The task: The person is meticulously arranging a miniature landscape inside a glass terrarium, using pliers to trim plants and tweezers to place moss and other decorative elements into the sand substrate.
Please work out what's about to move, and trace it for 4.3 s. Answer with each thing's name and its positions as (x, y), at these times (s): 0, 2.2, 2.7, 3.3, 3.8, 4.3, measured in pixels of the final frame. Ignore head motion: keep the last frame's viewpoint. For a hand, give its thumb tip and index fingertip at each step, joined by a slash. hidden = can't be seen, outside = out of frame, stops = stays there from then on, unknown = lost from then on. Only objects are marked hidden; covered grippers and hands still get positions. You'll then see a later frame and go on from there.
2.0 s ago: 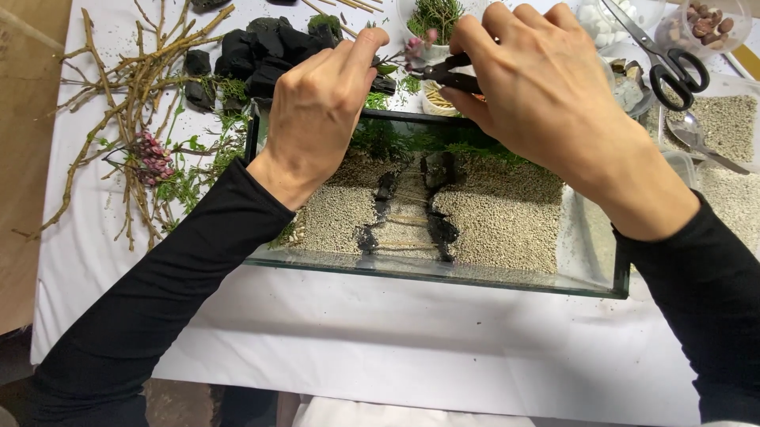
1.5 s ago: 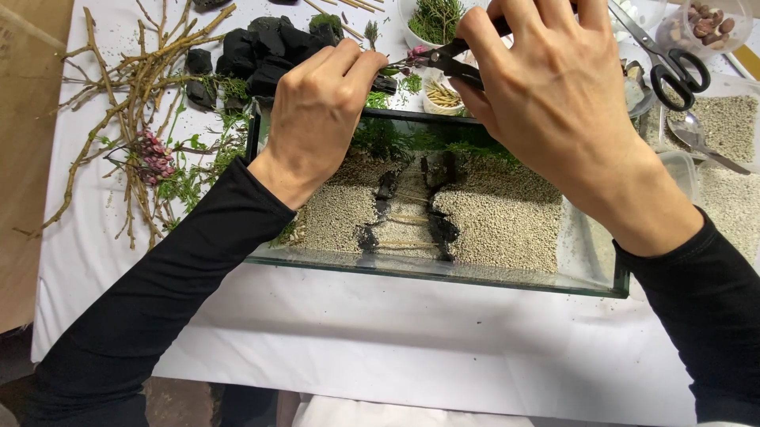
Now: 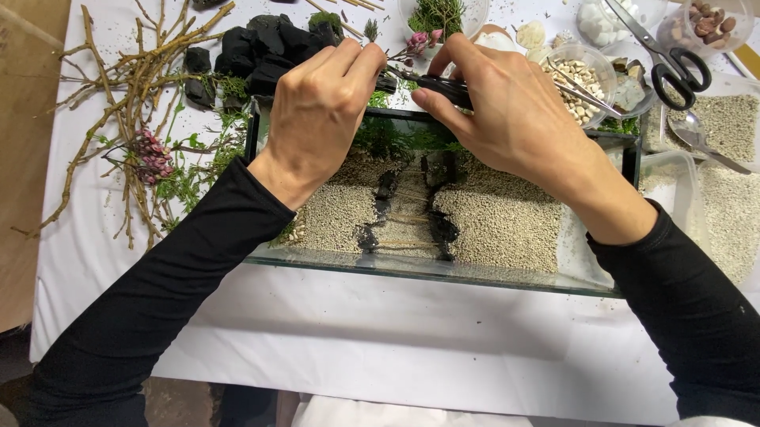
black-handled pliers: (439, 85) hidden hidden hidden (444, 32) (444, 32)
larger pink bud sprig: (420, 42) (411, 92) (411, 92) (411, 92) (406, 89) (402, 85)
left hand: (370, 54)/(373, 68) (218, 130)/(213, 131) (228, 89)/(220, 74) (354, 105)/(324, 86) (352, 104)/(322, 91) (351, 103)/(321, 92)

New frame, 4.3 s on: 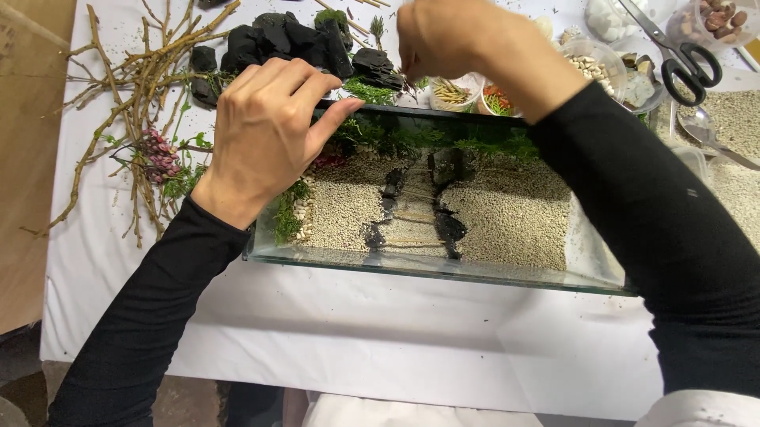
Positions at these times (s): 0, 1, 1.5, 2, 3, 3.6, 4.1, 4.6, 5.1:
metal tweezers: (610, 98) (610, 98) (592, 87) (595, 93) (445, 129) (441, 132) (464, 133) (384, 166) hidden
larger pink bud sprig: (410, 83) (382, 107) (384, 117) (388, 119) (392, 123) (396, 134) (409, 133) (364, 167) (357, 168)
left hand: (361, 102)/(331, 90) (372, 103)/(365, 96) (365, 111)/(356, 107) (371, 117)/(360, 115) (372, 121)/(363, 117) (376, 123)/(367, 119) (364, 136)/(349, 114) (347, 163)/(337, 156) (333, 178)/(324, 172)
right hand: (409, 77)/(410, 70) (411, 127)/(392, 100) (582, 87)/(585, 73) (547, 94)/(548, 82) (431, 130)/(428, 120) (429, 124)/(430, 127) (440, 135)/(431, 135) (402, 166)/(414, 182) (393, 166)/(406, 184)

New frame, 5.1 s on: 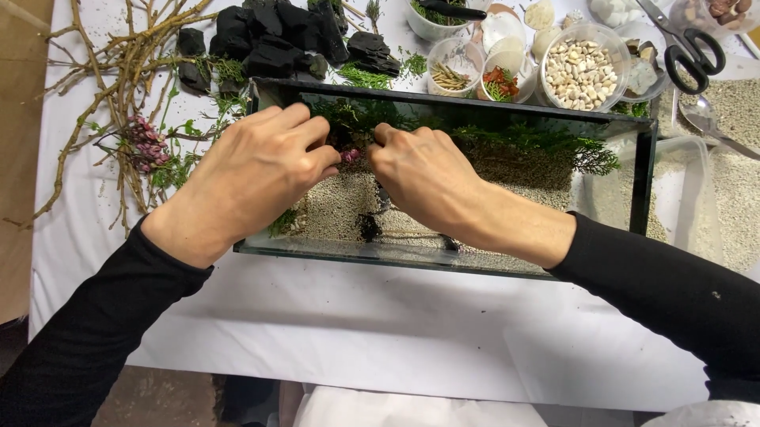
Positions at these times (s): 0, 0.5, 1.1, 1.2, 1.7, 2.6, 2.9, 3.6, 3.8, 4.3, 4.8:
left hand: (326, 165)/(316, 159) (302, 154)/(317, 151) (310, 151)/(327, 147) (316, 151)/(332, 147) (324, 152)/(326, 159) (324, 150)/(329, 156) (323, 150)/(328, 154) (327, 145)/(337, 150) stops
right hand: (388, 154)/(401, 173) (382, 158)/(395, 164) (377, 160)/(389, 159) (377, 161)/(388, 159) (388, 161)/(382, 168) (393, 165)/(375, 172) stops

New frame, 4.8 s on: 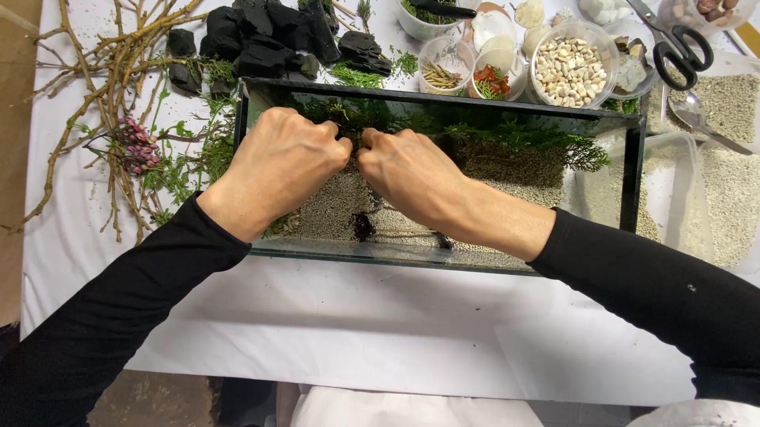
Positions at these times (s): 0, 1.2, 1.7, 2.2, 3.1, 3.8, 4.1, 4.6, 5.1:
metal tweezers: hidden hidden hidden (472, 24) hidden hidden hidden (438, 67) (440, 130)
left hand: (319, 148)/(327, 155) (308, 148)/(323, 148) (325, 146)/(320, 147) (334, 95)/(318, 57) (319, 81)/(295, 84) (320, 81)/(296, 84) (320, 82)/(297, 81) (368, 144)/(357, 94) (357, 133)/(359, 140)
right hand: (385, 163)/(366, 170) (376, 173)/(383, 170) (394, 183)/(398, 177) (467, 29)/(468, 26) (347, 88)/(356, 93) (337, 66)/(331, 76) unknown

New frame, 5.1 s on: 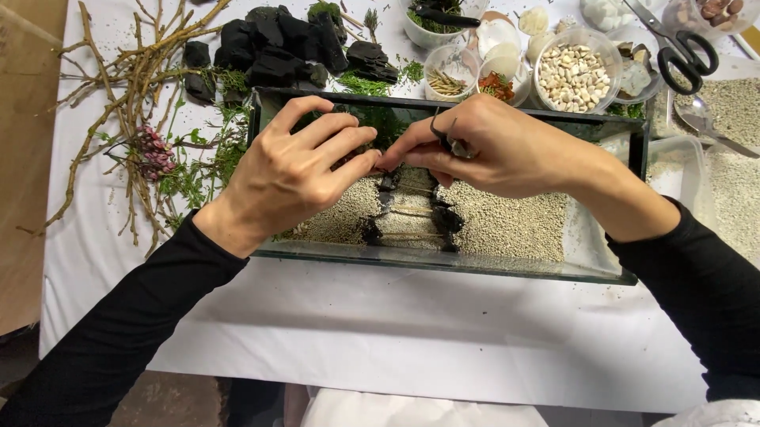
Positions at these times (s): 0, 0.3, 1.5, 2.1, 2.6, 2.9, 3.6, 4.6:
metal tweezers: (449, 140) (429, 130) (433, 133) (416, 154) (412, 141) (404, 140) (403, 160) hidden
small pink bud sprig: (380, 170) (380, 160) (385, 143) (384, 147) (382, 144) (380, 143) (380, 156) hidden
left hand: (368, 143)/(371, 150) (371, 139)/(367, 146) (382, 139)/(371, 137) (371, 133)/(360, 133) (370, 135)/(361, 131) (370, 133)/(363, 131) (358, 145)/(347, 133) (319, 165)/(351, 146)
right hand: (408, 162)/(381, 164) (390, 161)/(397, 157) (387, 154)/(397, 133) (437, 163)/(411, 141) (419, 143)/(411, 131) (420, 145)/(410, 131) (417, 164)/(410, 155) (396, 169)/(413, 173)

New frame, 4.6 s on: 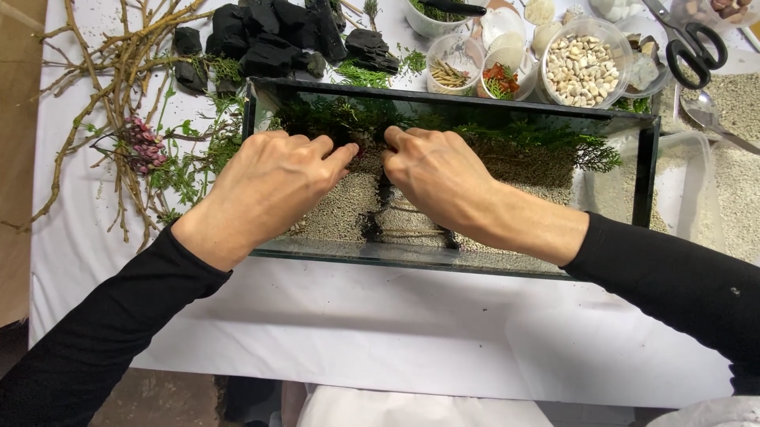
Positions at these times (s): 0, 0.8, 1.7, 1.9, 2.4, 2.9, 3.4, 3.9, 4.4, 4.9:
left hand: (317, 157)/(351, 138) (308, 163)/(355, 147) (311, 168)/(354, 147) (310, 168)/(351, 148) (312, 170)/(350, 150) (314, 170)/(347, 152) (310, 164)/(353, 149) (316, 168)/(349, 156) (310, 172)/(355, 150) (318, 157)/(339, 155)
right hand: (396, 162)/(414, 166) (396, 159)/(417, 171) (392, 158)/(421, 176) (397, 159)/(423, 179) (391, 161)/(419, 176) (393, 158)/(423, 179) (387, 157)/(415, 176) (389, 156)/(413, 175) (394, 161)/(419, 179) (401, 163)/(425, 179)

